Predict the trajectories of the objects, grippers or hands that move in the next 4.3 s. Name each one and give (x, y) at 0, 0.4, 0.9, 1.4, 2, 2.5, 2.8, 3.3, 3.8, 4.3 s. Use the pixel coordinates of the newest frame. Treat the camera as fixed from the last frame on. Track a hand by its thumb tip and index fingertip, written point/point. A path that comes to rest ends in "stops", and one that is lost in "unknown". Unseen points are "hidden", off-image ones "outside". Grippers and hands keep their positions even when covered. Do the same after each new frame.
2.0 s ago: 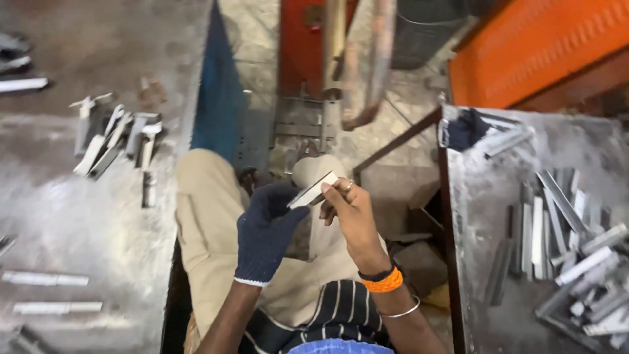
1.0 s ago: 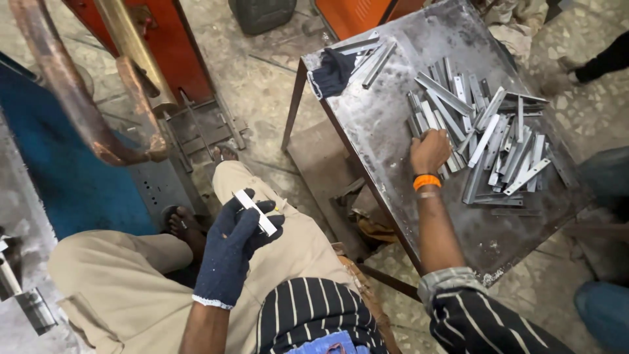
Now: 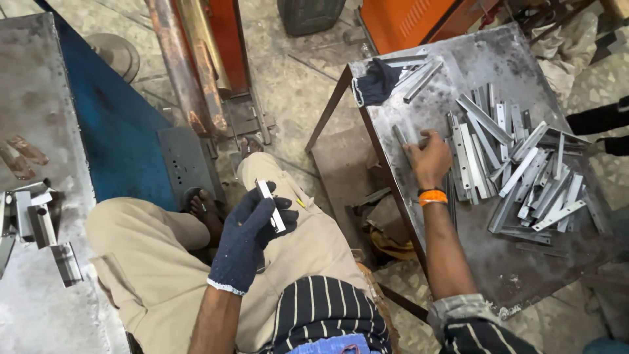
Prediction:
short metal channel piece: (270, 206) (257, 201) (203, 206) (200, 220) (185, 221) (205, 225) (206, 214) (203, 211) hidden hidden
long metal angle strip with holes: (414, 146) (356, 169) (212, 208) (217, 215) (247, 218) (273, 200) (238, 206) (212, 215) (207, 211) (214, 207)
long metal angle strip: (404, 148) (412, 167) stops
left hand: (267, 202)/(273, 188) (251, 200)/(261, 185) (205, 213)/(214, 197) (190, 215)/(201, 193) (200, 216)/(204, 212) (194, 218)/(206, 207) (215, 221)/(218, 205) (202, 218)/(217, 199) (196, 223)/(211, 208) (205, 219)/(222, 212)
right hand: (407, 145)/(423, 134) (359, 160)/(360, 153) (228, 208)/(225, 204) (236, 235)/(228, 210) (252, 215)/(261, 181) (265, 202)/(270, 174) (242, 220)/(240, 191) (230, 236)/(220, 212) (231, 242)/(224, 216) (238, 241)/(232, 214)

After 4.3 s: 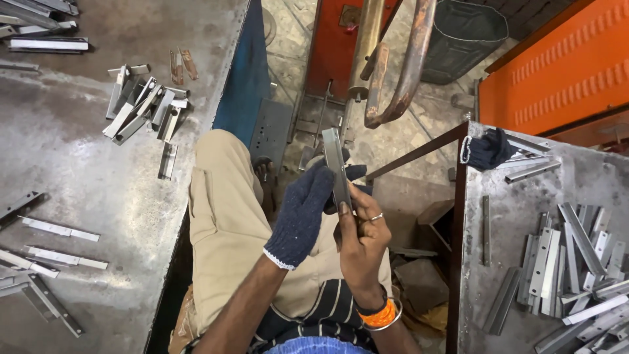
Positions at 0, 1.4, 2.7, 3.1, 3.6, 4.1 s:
long metal angle strip with holes: (337, 171) (345, 174) (335, 173) (356, 166) (393, 147) (390, 146)
left hand: (328, 177)/(336, 179) (333, 178)/(347, 171) (326, 168)/(340, 178) (351, 169)/(368, 170) (392, 138)/(410, 151) (392, 136)/(404, 146)
right hand: (342, 209)/(349, 184) (348, 207)/(353, 188) (337, 214)/(343, 180) (358, 202)/(363, 181) (392, 179)/(400, 158) (384, 195)/(406, 147)

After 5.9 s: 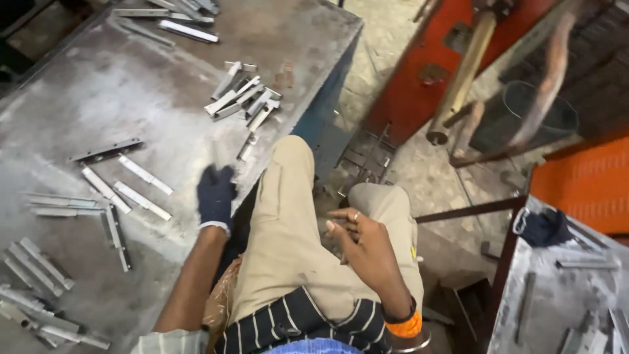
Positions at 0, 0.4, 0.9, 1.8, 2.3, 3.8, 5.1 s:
short metal channel piece: (246, 163) (135, 163) stops
long metal angle strip with holes: (214, 160) (141, 161) stops
long metal angle strip: (526, 307) (526, 307) (526, 307) (526, 307) (538, 288) (380, 191) (394, 188)
short metal channel piece: (248, 148) (248, 148) (306, 141) (393, 190) (398, 196) (376, 189) hidden
left hand: (230, 168)/(226, 165) (225, 164)/(215, 147) (291, 146)/(293, 150) (388, 186)/(400, 190) (394, 194)/(403, 196) (375, 193)/(384, 197) (389, 198)/(395, 199)
right hand: (330, 226)/(329, 217) (327, 222)/(323, 215) (353, 192)/(357, 192) (497, 239)/(496, 243) (546, 291)/(554, 300) (399, 205)/(392, 198) (394, 223)/(404, 204)

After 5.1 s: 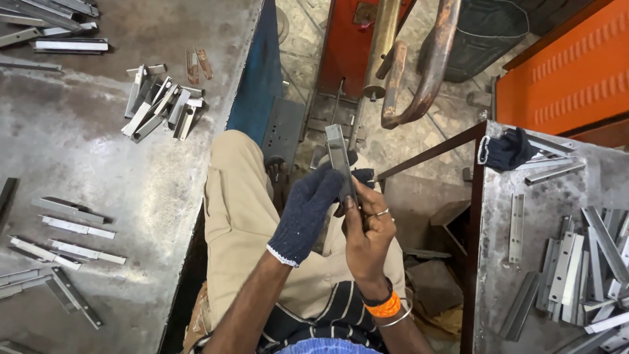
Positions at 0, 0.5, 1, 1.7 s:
left hand: (336, 178)/(346, 176) (335, 176)/(347, 174) (327, 169)/(342, 162) (344, 177)/(357, 175)
right hand: (349, 201)/(354, 180) (347, 202)/(352, 178) (345, 215)/(348, 174) (356, 205)/(360, 182)

